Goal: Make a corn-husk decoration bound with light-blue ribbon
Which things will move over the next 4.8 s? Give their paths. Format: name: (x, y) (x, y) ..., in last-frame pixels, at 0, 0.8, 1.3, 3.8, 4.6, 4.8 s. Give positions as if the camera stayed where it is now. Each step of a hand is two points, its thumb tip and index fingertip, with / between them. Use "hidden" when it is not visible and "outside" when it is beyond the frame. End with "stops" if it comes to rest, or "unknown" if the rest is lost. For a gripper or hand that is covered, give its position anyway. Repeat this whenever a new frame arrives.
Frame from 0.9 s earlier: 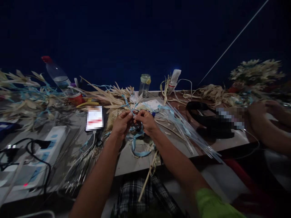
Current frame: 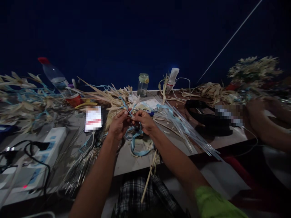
left hand: (129, 112)/(130, 110) (130, 115)/(128, 116) stops
right hand: (132, 117)/(138, 118) (132, 118)/(135, 119) (137, 119)/(137, 114) (134, 93)/(136, 91) (132, 95)/(131, 94) (133, 93)/(133, 90)

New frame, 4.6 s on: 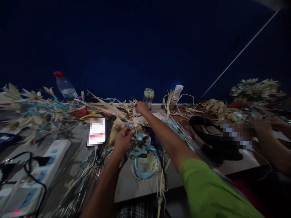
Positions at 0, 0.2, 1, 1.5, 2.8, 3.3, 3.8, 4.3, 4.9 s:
small corn-husk flower: (136, 103) (137, 98) (147, 123) (146, 124) (143, 128) (145, 131) hidden hidden hidden
blue hot glue gun: (151, 133) (151, 133) (151, 133) (151, 133) (151, 133) (151, 133) (151, 133) (155, 133) (168, 128)
right hand: (137, 108)/(136, 106) (138, 106)/(138, 103) (142, 133)/(143, 134) (141, 132)/(143, 134) (142, 134)/(142, 134) (143, 138)/(143, 136) (158, 133)/(156, 133) (150, 135)/(157, 141) (165, 126)/(163, 127)

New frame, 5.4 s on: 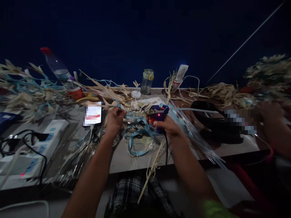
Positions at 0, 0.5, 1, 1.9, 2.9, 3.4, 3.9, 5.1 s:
blue hot glue gun: (160, 114) (150, 118) (147, 118) (148, 117) (156, 114) stops
left hand: (126, 112)/(123, 115) (125, 112)/(122, 115) (125, 112)/(123, 115) (125, 112)/(122, 115) (125, 110)/(122, 114) (126, 111)/(124, 114) (128, 112)/(125, 114) (128, 112)/(130, 116)
right hand: (154, 123)/(150, 118) (144, 125)/(142, 125) (143, 125)/(139, 124) (143, 125)/(142, 126) (156, 106)/(153, 115) (141, 114)/(138, 114) (132, 118)/(133, 118) (135, 120)/(133, 118)

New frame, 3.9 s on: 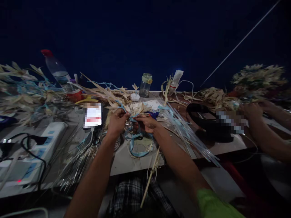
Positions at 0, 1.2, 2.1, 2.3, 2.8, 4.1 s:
corn-husk stem wrapped in light-blue ribbon: (130, 116) (132, 116) (132, 115) (133, 116) (131, 119) (137, 116)
small corn-husk flower: (139, 111) (138, 106) (128, 104) (127, 103) (128, 103) (140, 108)
left hand: (129, 114)/(127, 116) (130, 114)/(132, 117) (133, 117)/(135, 113) (133, 117)/(132, 112) (130, 119)/(130, 108) (135, 115)/(134, 117)

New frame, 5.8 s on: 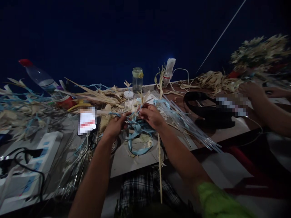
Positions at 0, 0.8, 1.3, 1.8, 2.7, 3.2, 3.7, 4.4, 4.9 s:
small corn-husk flower: (142, 101) (135, 107) (134, 108) (132, 109) (133, 108) (134, 107) (131, 107) (131, 108) (130, 112)
left hand: (127, 113)/(131, 114) (125, 113)/(132, 113) (125, 113)/(131, 112) (131, 120)/(129, 111) (129, 116)/(130, 112) (131, 119)/(132, 111) (129, 116)/(129, 111) (129, 119)/(130, 117) (128, 120)/(128, 121)
right hand: (140, 111)/(141, 110) (135, 116)/(135, 114) (135, 116)/(133, 116) (135, 115)/(133, 116) (134, 116)/(132, 116) (134, 115)/(133, 116) (131, 118)/(133, 119) (132, 119)/(131, 120) (131, 120)/(134, 121)

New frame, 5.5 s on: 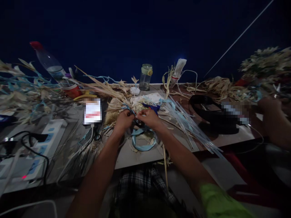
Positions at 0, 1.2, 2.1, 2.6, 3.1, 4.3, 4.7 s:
corn-husk stem wrapped in light-blue ribbon: (135, 116) (142, 109) (137, 114) (136, 111) (138, 111) (134, 110) (136, 110)
small corn-husk flower: (137, 108) (144, 91) (133, 98) (133, 102) (142, 92) (136, 100) (134, 100)
left hand: (133, 116)/(135, 115) (140, 111)/(141, 110) (140, 116)/(144, 107) (137, 112)/(137, 114) (140, 113)/(136, 112) (137, 113)/(133, 111) (139, 113)/(136, 112)
right hand: (137, 117)/(138, 118) (144, 110)/(149, 111) (139, 117)/(141, 116) (139, 114)/(138, 115) (138, 112)/(140, 113) (139, 111)/(136, 114) (140, 110)/(136, 105)

